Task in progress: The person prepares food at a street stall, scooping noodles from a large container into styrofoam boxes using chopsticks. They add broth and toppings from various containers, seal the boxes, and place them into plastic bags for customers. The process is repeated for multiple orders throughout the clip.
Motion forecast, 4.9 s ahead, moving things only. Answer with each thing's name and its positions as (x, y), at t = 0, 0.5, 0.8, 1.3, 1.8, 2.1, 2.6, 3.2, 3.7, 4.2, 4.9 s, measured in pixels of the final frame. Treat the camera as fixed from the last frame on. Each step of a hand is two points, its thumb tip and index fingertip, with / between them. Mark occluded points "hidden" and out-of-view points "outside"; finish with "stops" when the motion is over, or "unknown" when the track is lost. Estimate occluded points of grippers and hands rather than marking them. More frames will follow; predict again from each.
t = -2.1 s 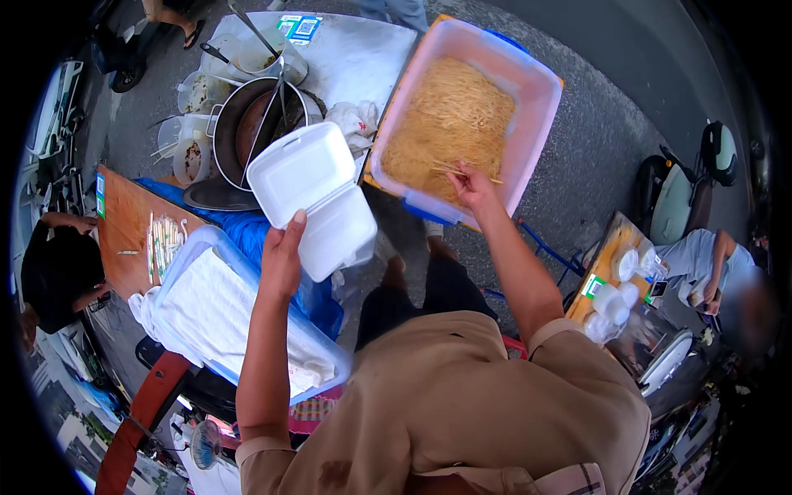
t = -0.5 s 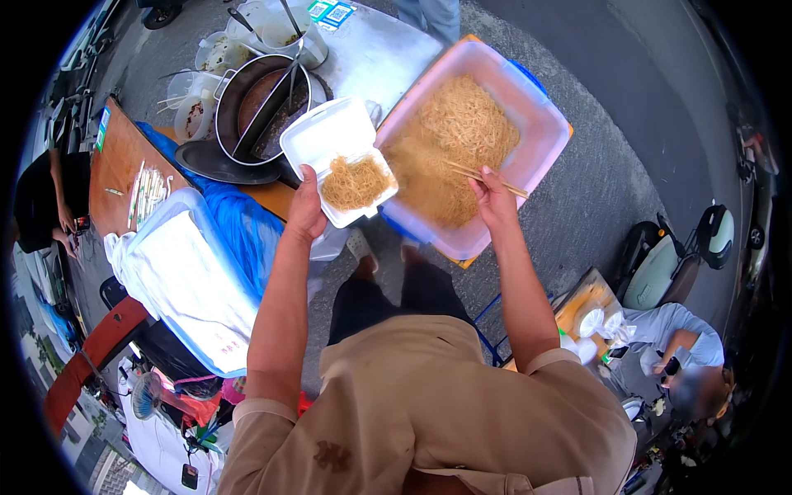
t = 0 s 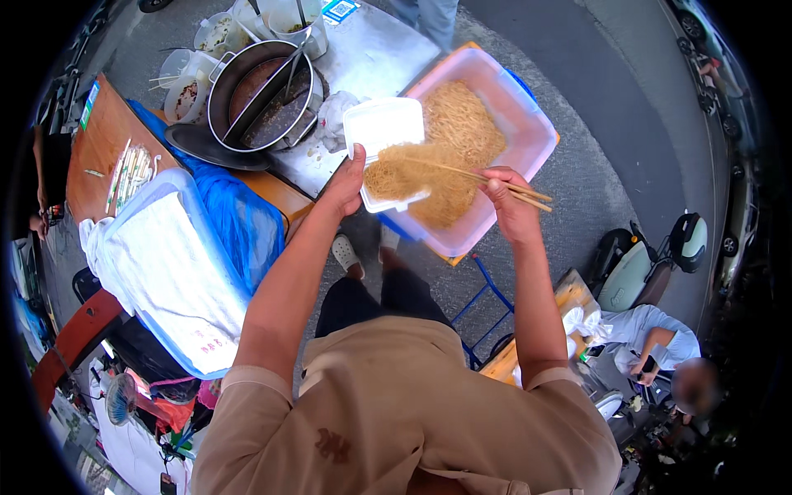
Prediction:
white styrofoam clamshell box: (389, 153) (395, 149) (388, 140) (371, 162) (356, 166) (365, 174) (388, 107) (394, 56) (375, 69) outside outside
pair of long wooden chopsticks: (488, 181) (434, 246) (470, 222) (421, 269) (514, 241) (447, 186) hidden hidden hidden (429, 176) (429, 176)
left hand: (357, 143)/(381, 152) (358, 140)/(391, 144) (344, 136)/(389, 140) (316, 166)/(372, 155) (270, 181)/(358, 155) (309, 160)/(341, 149) (367, 106)/(371, 87) (378, 58)/(378, 52) (369, 79)/(353, 82) (220, 150)/(231, 136) (193, 424)/(194, 412)
right hand: (491, 178)/(488, 175) (425, 238)/(427, 232) (470, 217)/(471, 219) (401, 256)/(405, 244) (526, 247)/(522, 232) (449, 182)/(453, 184) (423, 125)/(420, 129) (420, 89)/(420, 93) (379, 208)/(379, 209) (295, 256)/(300, 251) (327, 146)/(332, 132)

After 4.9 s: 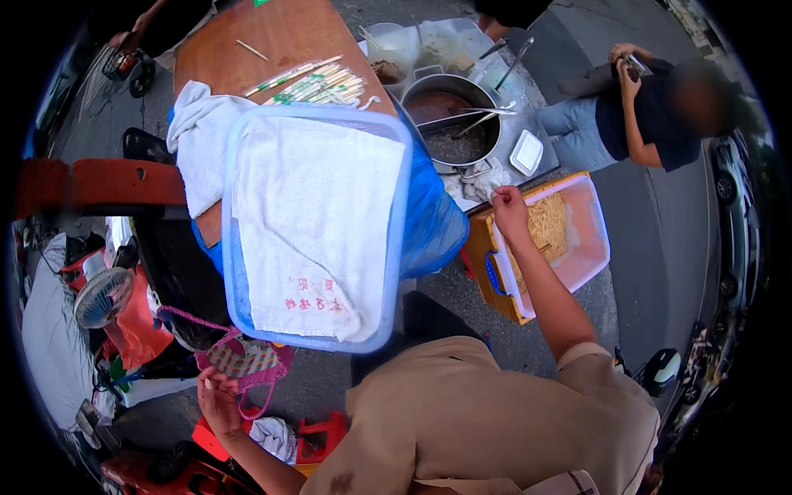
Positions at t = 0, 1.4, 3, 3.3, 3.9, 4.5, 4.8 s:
crumpled white rag: (483, 181) (300, 18) (460, 202) hidden hidden hidden hidden
left hand: (206, 381)/(211, 367) (288, 107)/(260, 79) (264, 83)/(253, 57) (205, 369)/(215, 353) (140, 315)/(142, 315) (143, 304)/(148, 304) (135, 315)/(138, 315)
right hand: (491, 197)/(496, 189) (294, 27)/(300, 4) (467, 190)/(456, 195) (475, 195)/(464, 199) (484, 289)/(482, 292) (456, 348)/(456, 349) (457, 351)/(455, 352)

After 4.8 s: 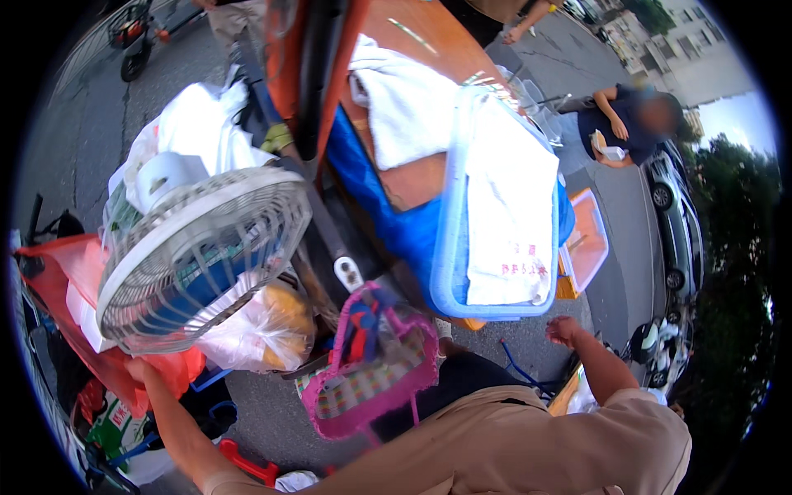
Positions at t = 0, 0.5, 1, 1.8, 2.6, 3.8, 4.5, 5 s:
white styrofoam clamshell box: hidden hidden (609, 305) (581, 253) (597, 197) (581, 197) (583, 211) (592, 222)
pair of long wooden chopsticks: hidden hidden hidden (580, 265) (573, 268) (561, 262) (621, 255) (643, 257)
left hand: (135, 350)/(138, 350) (170, 334)/(158, 324) (587, 233)/(558, 210) (592, 237)/(564, 234) (602, 197)/(590, 193) (584, 185)/(572, 197) (584, 197)/(571, 209) (591, 208)/(583, 222)
right hand: (560, 321)/(557, 324) (588, 267)/(591, 266) (578, 249)/(577, 250) (581, 255)/(576, 259) (576, 257)/(573, 256) (563, 252)/(561, 252) (626, 246)/(623, 246) (645, 247)/(644, 244)

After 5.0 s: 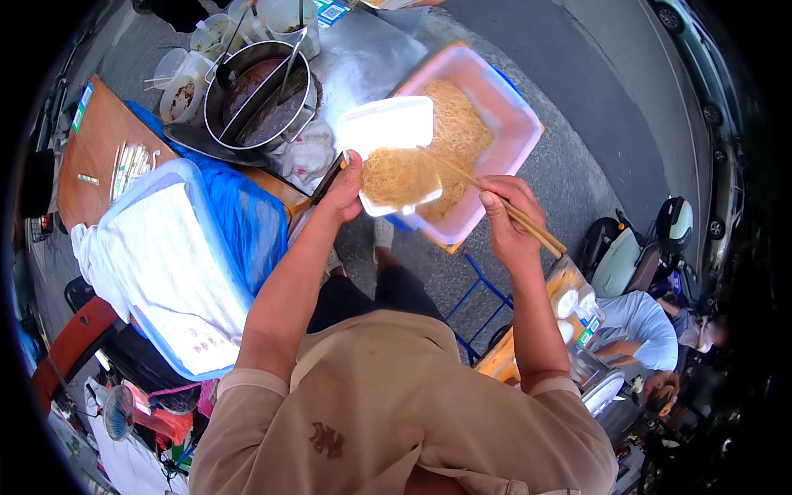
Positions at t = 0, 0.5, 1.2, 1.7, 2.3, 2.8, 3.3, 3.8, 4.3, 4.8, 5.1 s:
white styrofoam clamshell box: (389, 155) (394, 137) (372, 160) (346, 150) (296, 126) (183, 126) (135, 164) (111, 175) (119, 153) (121, 148) (107, 169)
pair of long wooden chopsticks: (501, 203) (511, 228) (417, 290) (326, 304) (447, 160) (442, 181) (113, 217) (93, 227) (209, 175) (411, 166) hidden
left hand: (350, 150)/(386, 153) (348, 135)/(390, 139) (315, 164)/(371, 155) (271, 154)/(345, 138) (217, 148)/(300, 125) (156, 151)/(165, 122) (119, 190)/(125, 157) (95, 198)/(103, 168) (101, 171)/(111, 154) (99, 168)/(112, 152) (88, 197)/(100, 172)
right hand: (478, 196)/(479, 186) (482, 211)/(484, 206) (405, 237)/(404, 228) (387, 190)/(390, 179) (525, 134)/(500, 130) (451, 147)/(441, 156) (151, 148)/(164, 154) (123, 158)/(129, 157) (289, 99)/(285, 122) (414, 157)/(423, 161) (352, 145)/(360, 131)

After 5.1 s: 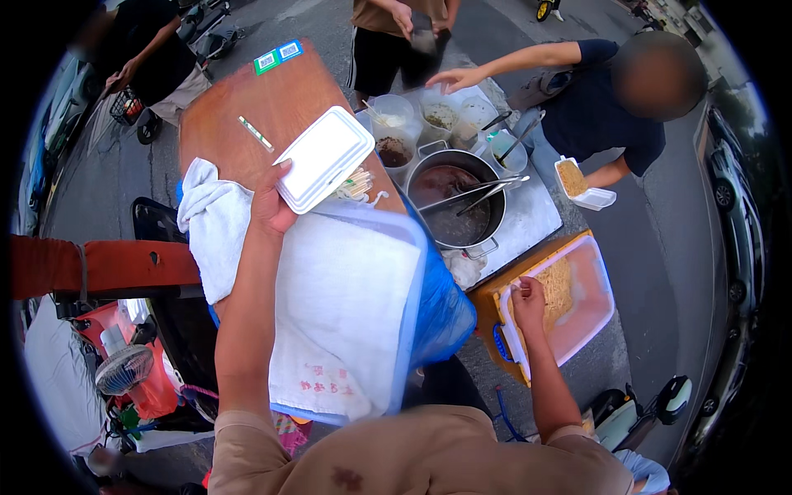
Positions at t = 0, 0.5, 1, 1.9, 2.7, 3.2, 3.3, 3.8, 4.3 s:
white styrofoam clamshell box: (323, 158) (283, 268) (304, 279) (315, 263) (322, 154) (332, 110) (343, 107) (358, 108) (345, 178)
pair of short pale chopsticks: (370, 109) (368, 111) (377, 103) (390, 108) (411, 85) (423, 47) (419, 45) (441, 52) (412, 109)
clump of white shredded topping: hidden hidden hidden hidden (385, 101) (383, 66) (375, 70) (357, 110) (340, 178)
left hand: (287, 163)/(303, 150) (249, 286)/(260, 260) (272, 302)/(273, 277) (279, 280)/(286, 258) (267, 163)/(288, 144) (279, 127)/(320, 103) (290, 123)/(332, 99) (312, 116)/(348, 99) (297, 181)/(329, 163)
right hand: (513, 286)/(521, 278) (380, 116)/(382, 109) (374, 109)/(378, 110) (384, 115)/(385, 117) (403, 85)/(402, 84) (414, 44)/(410, 47) (405, 47)/(400, 51) (428, 51)/(424, 56) (439, 137)/(449, 132)

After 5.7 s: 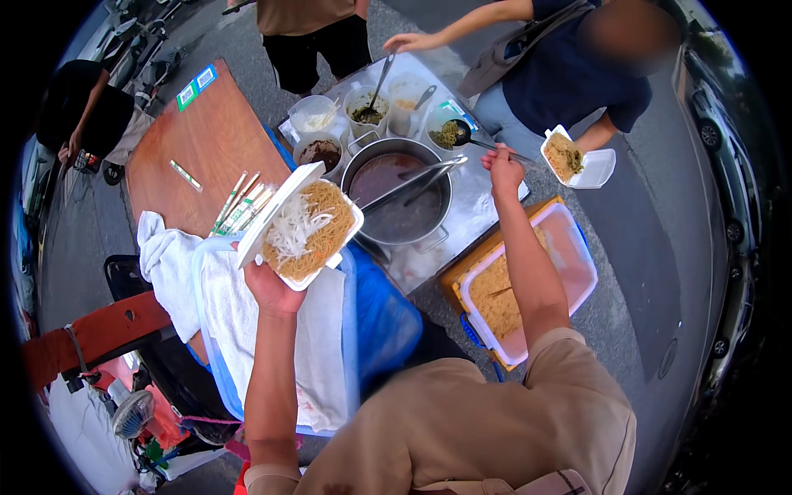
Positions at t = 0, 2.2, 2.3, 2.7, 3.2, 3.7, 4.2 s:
white styrofoam clamshell box: (301, 225) (267, 324) (269, 326) (269, 329) (282, 321) (276, 318) (271, 313)
black ladle with metal handle: (480, 142) (418, 104) (418, 104) (418, 104) (418, 104) (418, 104) hidden
left hand: (242, 240)/(280, 212) (237, 345)/(244, 309) (238, 347)/(244, 312) (240, 345)/(244, 310) (288, 325)/(275, 294) (286, 320)/(277, 291) (283, 317)/(276, 287)
right hand: (501, 145)/(494, 147) (319, 283)/(317, 287) (306, 309)/(306, 309) (292, 316)/(291, 314) (303, 302)/(299, 301) (298, 297)/(293, 293) (292, 292)/(287, 290)

